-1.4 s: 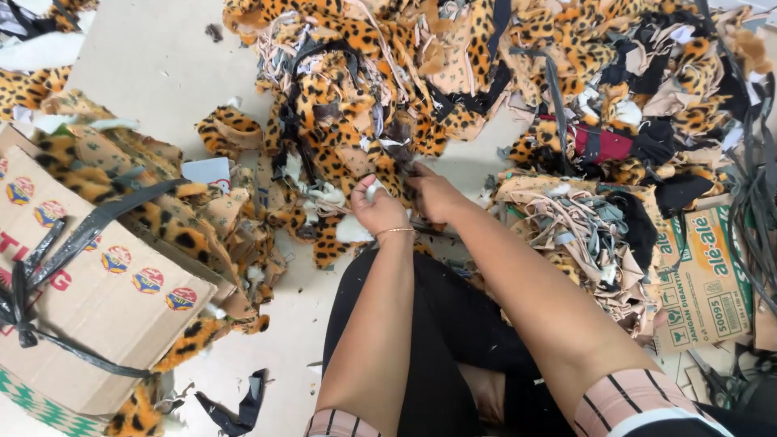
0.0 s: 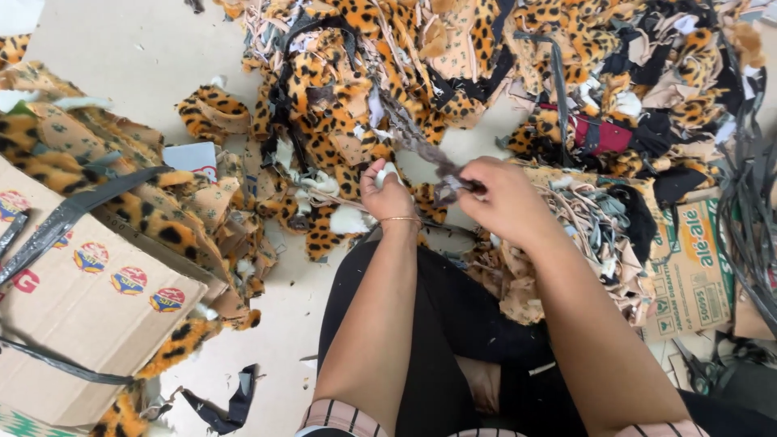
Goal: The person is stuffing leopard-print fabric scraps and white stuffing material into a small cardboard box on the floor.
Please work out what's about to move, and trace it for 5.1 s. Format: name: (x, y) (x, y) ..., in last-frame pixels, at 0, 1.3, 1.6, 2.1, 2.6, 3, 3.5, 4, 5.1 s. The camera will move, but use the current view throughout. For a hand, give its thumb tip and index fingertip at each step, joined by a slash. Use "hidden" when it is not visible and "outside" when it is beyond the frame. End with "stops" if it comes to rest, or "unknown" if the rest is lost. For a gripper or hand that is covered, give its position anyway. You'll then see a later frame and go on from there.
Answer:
gray-brown fur scrap: (425, 151) (685, 319) (586, 294) (530, 283) (515, 273) (601, 289) (544, 284) (548, 280) (543, 289)
right hand: (458, 198)/(465, 193) (738, 309)/(750, 292) (636, 311)/(617, 291) (562, 279)/(543, 264) (504, 295)/(529, 257) (622, 307)/(622, 294) (521, 291)/(546, 269) (548, 287)/(548, 260) (537, 305)/(538, 286)

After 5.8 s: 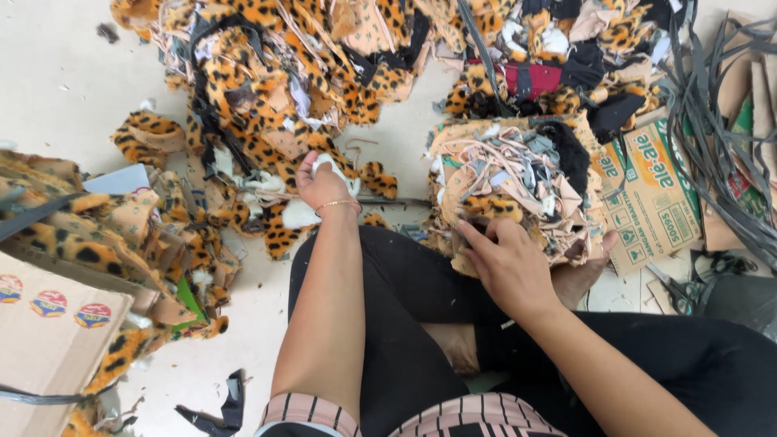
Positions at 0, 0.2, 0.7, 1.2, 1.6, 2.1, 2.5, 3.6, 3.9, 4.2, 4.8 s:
gray-brown fur scrap: (478, 226) (481, 230) (486, 239) (492, 249) stops
oval white fluffy piece: (327, 165) (326, 164) (335, 159) (337, 151) (332, 152) (343, 158) (345, 155) (346, 158) stops
lavender fabric strip: (300, 97) (300, 97) (300, 97) (300, 97) (311, 113) (348, 136) (409, 127) (380, 150) stops
thin white fabric strip: hidden hidden hidden hidden hidden hidden (460, 129) (534, 161) (528, 175) (510, 180) (510, 180)
left hand: (329, 166)/(315, 157) (329, 164)/(316, 154) (328, 153)/(319, 148) (332, 153)/(325, 146) (330, 154)/(320, 145) (337, 157)/(318, 147) (336, 157)/(324, 143) (336, 163)/(324, 146) (336, 162)/(324, 146) stops
right hand: (468, 249)/(463, 225) (465, 247)/(464, 222) (351, 173)/(352, 164) (300, 85)/(281, 65) (310, 106)/(304, 101) (375, 128)/(368, 119) (453, 140)/(436, 129) (564, 167)/(550, 157) (555, 175)/(550, 152) (542, 169)/(534, 143) (528, 189)/(534, 163)

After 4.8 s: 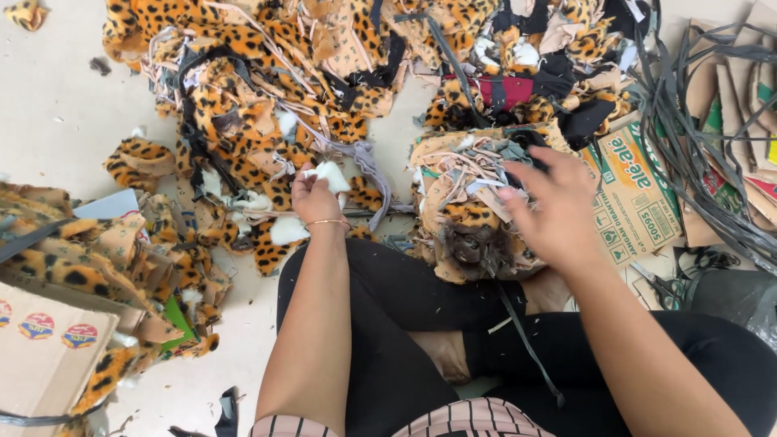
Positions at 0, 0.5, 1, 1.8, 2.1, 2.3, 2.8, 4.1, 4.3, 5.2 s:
oval white fluffy piece: (330, 176) (329, 178) (340, 185) (491, 247) (495, 261) (495, 259) (496, 265) stops
long white fluffy piece: hidden hidden hidden (332, 204) (332, 204) (332, 204) (332, 204) (309, 189) (312, 187) (540, 225)
left hand: (324, 182)/(308, 166) (320, 185)/(306, 169) (330, 184)/(314, 166) (474, 225)/(475, 205) (470, 262)/(463, 239) (475, 256)/(467, 235) (487, 260)/(481, 241) (352, 199)/(337, 194) (343, 186)/(338, 183) (488, 243)/(480, 223)
right hand: (501, 192)/(505, 168) (459, 205)/(468, 163) (464, 202)/(471, 156) (517, 252)/(517, 233) (519, 251)/(518, 239) (522, 248)/(518, 240) (505, 260)/(502, 255) (548, 235)/(545, 230) (552, 234)/(549, 227) (558, 214)/(566, 198)

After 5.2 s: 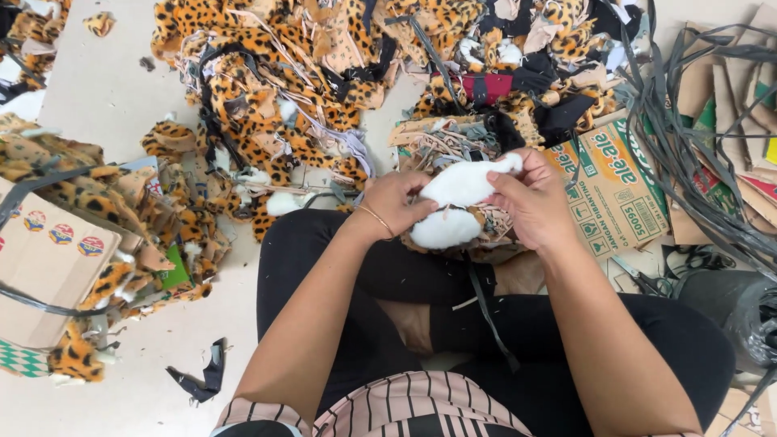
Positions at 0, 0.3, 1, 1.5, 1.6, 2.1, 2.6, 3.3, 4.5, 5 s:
long white fluffy piece: (467, 182) (455, 192) (484, 170) (456, 193) (456, 196) (449, 194) (442, 192) stops
small white fluffy piece: (284, 204) (284, 204) (284, 204) (284, 204) (284, 204) (284, 204) (284, 204) (287, 205) (426, 162) (501, 200)
left hand: (435, 206)/(432, 190) (422, 198)/(418, 184) (431, 180)/(420, 161) (412, 197)/(401, 187) (411, 199)/(401, 189) (450, 204)/(451, 170) (428, 183)/(429, 155) (290, 211)/(271, 207) (437, 160)/(422, 155) (492, 170)/(499, 168)
right hand: (489, 176)/(499, 163) (489, 190)/(493, 170) (530, 163)/(531, 149) (497, 188)/(498, 172) (496, 195)/(497, 180) (456, 193)/(453, 164) (450, 187)/(451, 160) (301, 192)/(293, 184) (436, 163)/(451, 151) (519, 187)/(534, 187)

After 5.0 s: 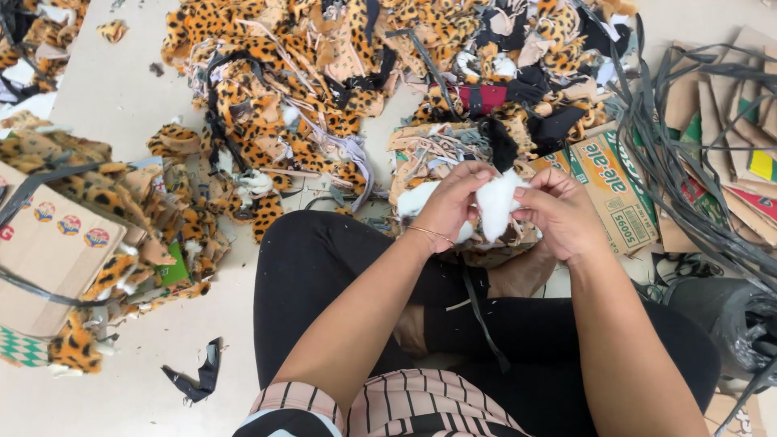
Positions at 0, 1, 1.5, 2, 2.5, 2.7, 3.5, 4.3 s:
small white fluffy piece: (497, 203) (501, 221) (504, 222) (497, 219) (503, 221) stops
leopard-print fabric scrap: hidden hidden hidden hidden (417, 38) (417, 38) (429, 34) (400, 66)
left hand: (487, 174)/(494, 172) (493, 222)/(476, 218) (495, 226)/(485, 218) (491, 211)/(485, 202) (387, 137)/(381, 125) (395, 126)/(385, 110) (397, 104)/(382, 100) (396, 104)/(369, 89)
right hand: (514, 191)/(528, 191) (515, 235)/(512, 229) (511, 229)/(509, 225) (496, 211)/(495, 204) (485, 173)/(485, 169) (491, 135)/(491, 128) (426, 58)/(435, 46) (469, 60)/(517, 15)

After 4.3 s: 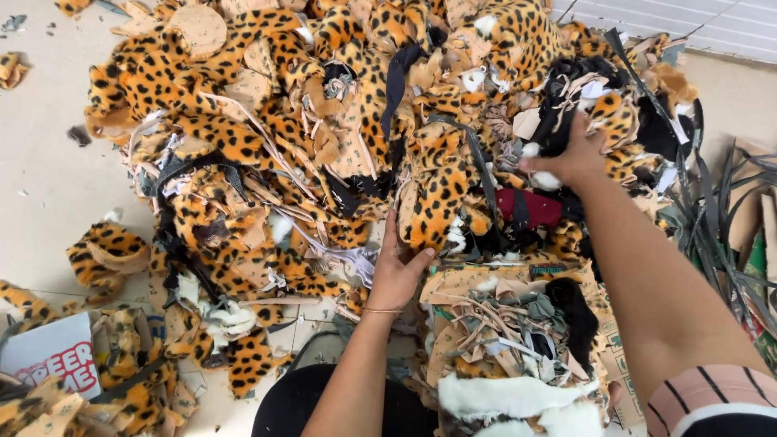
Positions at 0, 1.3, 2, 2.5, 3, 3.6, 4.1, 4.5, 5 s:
clump of mixed fabric scraps: (583, 127) (463, 135) (456, 136) stops
black fabric scrap: (552, 127) (471, 218) (423, 239) (433, 234) (444, 229) stops
tapered white fluffy piece: (541, 172) (403, 212) (371, 220) (371, 230) (477, 278) (621, 419) (598, 405) (595, 413) (572, 412)
left hand: (433, 248)/(391, 208) (422, 234)/(397, 209) (364, 208)/(358, 210) (373, 224)/(344, 204) (415, 266)/(416, 242) (579, 434)/(591, 398) (588, 430)/(581, 398) (584, 417)/(582, 404) (549, 371)/(548, 360)
right hand: (516, 168)/(577, 113) (466, 180)/(491, 145) (428, 235)/(421, 224) (401, 245)/(399, 221) (510, 293)/(502, 281) (658, 418)/(660, 379) (628, 397)/(622, 385) (611, 408)/(606, 390) (603, 405)/(596, 391)

